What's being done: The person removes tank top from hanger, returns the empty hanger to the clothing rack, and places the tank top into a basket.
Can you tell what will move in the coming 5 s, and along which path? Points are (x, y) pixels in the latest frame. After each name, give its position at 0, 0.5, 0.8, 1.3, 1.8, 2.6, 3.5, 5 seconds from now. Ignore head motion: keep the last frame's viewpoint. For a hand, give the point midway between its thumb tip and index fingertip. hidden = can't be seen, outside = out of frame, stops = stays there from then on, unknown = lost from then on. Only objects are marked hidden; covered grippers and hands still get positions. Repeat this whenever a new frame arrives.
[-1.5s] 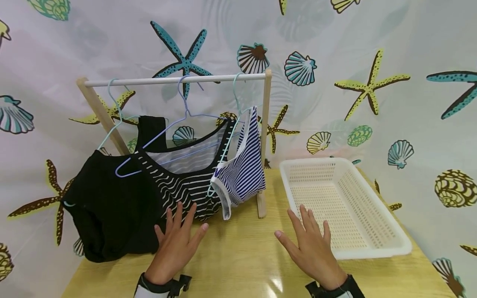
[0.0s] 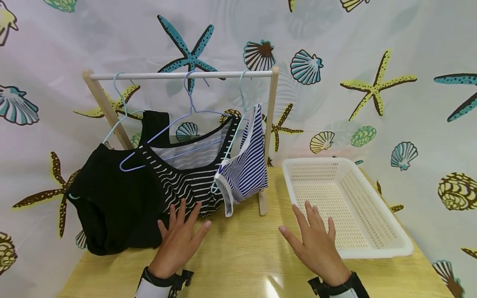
left hand: (209, 208) (203, 202) (205, 191) (219, 172) (226, 161) (228, 158) (229, 160) (223, 152)

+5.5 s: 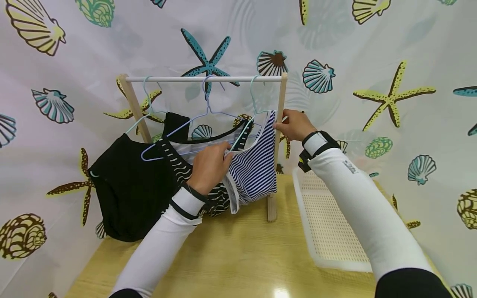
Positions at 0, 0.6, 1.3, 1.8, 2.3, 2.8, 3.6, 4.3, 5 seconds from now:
blue and white striped tank top: (254, 169) (254, 167) (254, 165) (255, 165) (255, 164) (252, 161) (253, 159) (246, 161) (237, 164)
mint green wire hanger: (251, 131) (252, 128) (256, 124) (256, 125) (257, 124) (253, 120) (255, 116) (247, 117) (235, 117)
left hand: (234, 150) (235, 146) (240, 138) (241, 138) (240, 137) (237, 134) (237, 129) (226, 135) (210, 138)

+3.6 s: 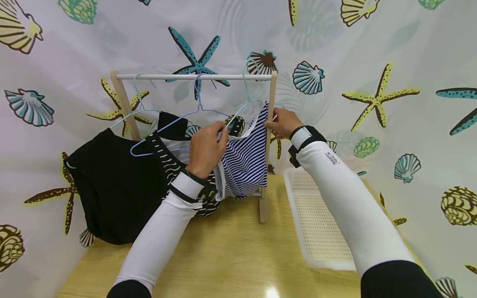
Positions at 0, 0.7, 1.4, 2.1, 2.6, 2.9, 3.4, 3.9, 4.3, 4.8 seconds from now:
blue and white striped tank top: (244, 161) (237, 163) (227, 166) (218, 173) (217, 178) (214, 182) (213, 186) (213, 192) (212, 194) (215, 198)
mint green wire hanger: (245, 117) (237, 118) (224, 118) (210, 123) (211, 127) (206, 128) (206, 130) (204, 140) (205, 147) (209, 153)
left hand: (228, 130) (216, 137) (200, 140) (181, 147) (178, 152) (168, 153) (164, 156) (161, 163) (159, 164) (164, 165)

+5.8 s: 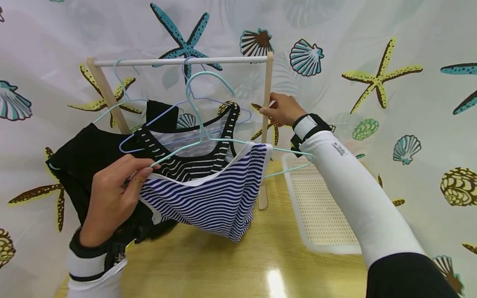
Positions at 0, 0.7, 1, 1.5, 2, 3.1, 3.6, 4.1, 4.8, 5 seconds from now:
blue and white striped tank top: (211, 200) (214, 205) (213, 206) (213, 211) (212, 215) (213, 220) (212, 220) (215, 218) (221, 212) (221, 211)
mint green wire hanger: (206, 157) (211, 164) (212, 166) (215, 170) (215, 175) (215, 180) (215, 180) (218, 179) (226, 176) (225, 176)
left hand: (159, 167) (163, 171) (164, 173) (167, 176) (169, 181) (168, 186) (168, 186) (172, 184) (182, 176) (181, 177)
right hand: (263, 110) (263, 111) (263, 111) (263, 111) (262, 111) (271, 114) (283, 134) (288, 139) (293, 147) (292, 151)

